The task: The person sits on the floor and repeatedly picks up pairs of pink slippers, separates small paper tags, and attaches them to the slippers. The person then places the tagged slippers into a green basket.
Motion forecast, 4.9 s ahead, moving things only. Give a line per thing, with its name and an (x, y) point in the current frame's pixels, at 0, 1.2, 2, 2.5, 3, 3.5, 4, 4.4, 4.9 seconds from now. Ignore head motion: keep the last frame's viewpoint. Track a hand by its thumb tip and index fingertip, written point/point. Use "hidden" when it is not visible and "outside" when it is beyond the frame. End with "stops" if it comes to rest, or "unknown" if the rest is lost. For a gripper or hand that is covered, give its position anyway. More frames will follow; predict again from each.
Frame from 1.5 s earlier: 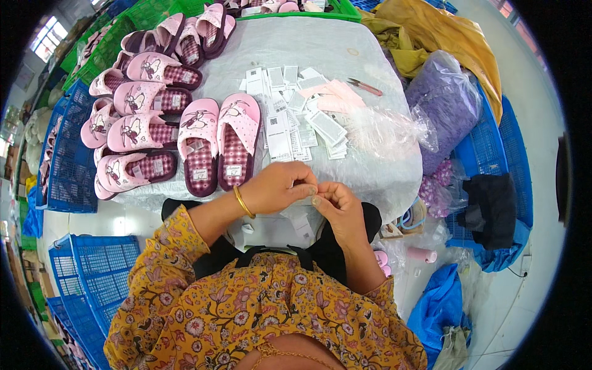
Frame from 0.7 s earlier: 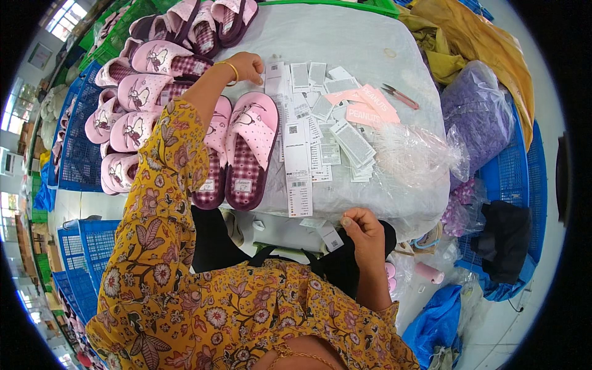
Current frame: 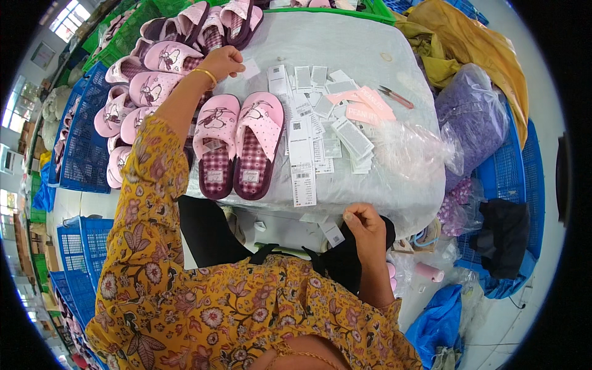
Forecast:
pink slipper with plaid insole: (257, 144) (257, 144) (257, 144) (263, 139) (267, 138) (268, 137) (269, 137) (252, 140) (251, 138)
bunch of paper tags on a string: (329, 231) (311, 242) (263, 239) (254, 214) (257, 211) (257, 211) (259, 210) (252, 212) (261, 220)
small white paper tag: (249, 69) (299, 245) (232, 251) (217, 222) (221, 215) (222, 214) (223, 213) hidden hidden
left hand: (243, 71)/(241, 65) (309, 215)/(314, 209) (251, 188)/(256, 179) (250, 135)/(251, 133) (245, 139)/(252, 138) (250, 141)/(256, 138) (252, 138)/(260, 135) (233, 140)/(238, 131) (221, 146)/(227, 139)
right hand: (345, 215)/(347, 211) (318, 221)/(321, 213) (278, 219)/(276, 212) (257, 154)/(260, 151) (260, 157)/(268, 148) (261, 152)/(267, 145) (258, 149)/(268, 140) (247, 151)/(250, 146) (241, 157)/(248, 144)

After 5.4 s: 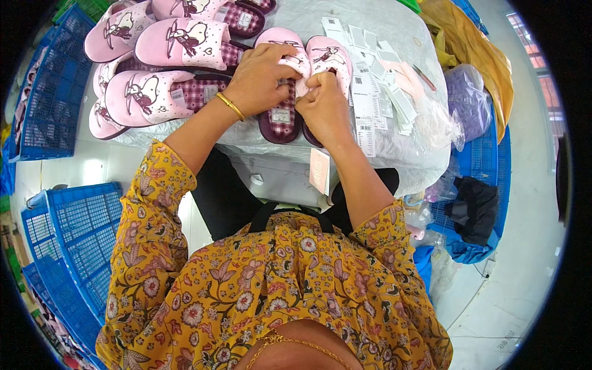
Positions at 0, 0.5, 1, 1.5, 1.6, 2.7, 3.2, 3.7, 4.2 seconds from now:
bunch of paper tags on a string: (319, 171) (318, 171) (313, 170) (311, 168) (309, 167) (336, 138) stops
left hand: (283, 84)/(296, 77) (284, 86)/(292, 79) (287, 85)/(293, 79) (287, 74)/(291, 69) (289, 73)/(294, 68) (297, 70)/(297, 76) (303, 60)/(305, 66) (321, 103)/(324, 102) (329, 105)/(330, 103)
right hand: (305, 99)/(313, 86) (303, 94)/(309, 80) (303, 93)/(306, 79) (294, 96)/(305, 82) (305, 110)/(319, 98) (344, 113)/(346, 107) (348, 129)/(349, 118) (344, 126)/(345, 122) (342, 116)/(344, 111)

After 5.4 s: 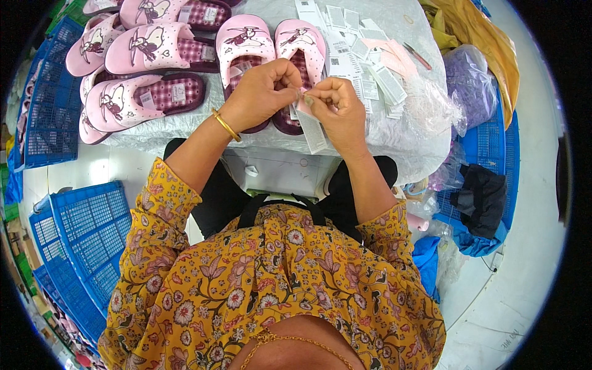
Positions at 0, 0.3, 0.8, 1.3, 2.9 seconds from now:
pink slipper with plaid insole: (245, 67) (245, 67) (245, 67) (250, 68) (237, 31)
pink slipper with plaid insole: (301, 68) (301, 68) (301, 68) (302, 60) (283, 10)
left hand: (296, 96)/(295, 88) (293, 102)/(291, 98) (284, 91)/(283, 85) (230, 74)/(225, 70) (232, 73)/(215, 55)
right hand: (308, 98)/(318, 88) (306, 104)/(314, 93) (308, 97)/(317, 86) (274, 63)/(281, 46) (272, 25)/(285, 8)

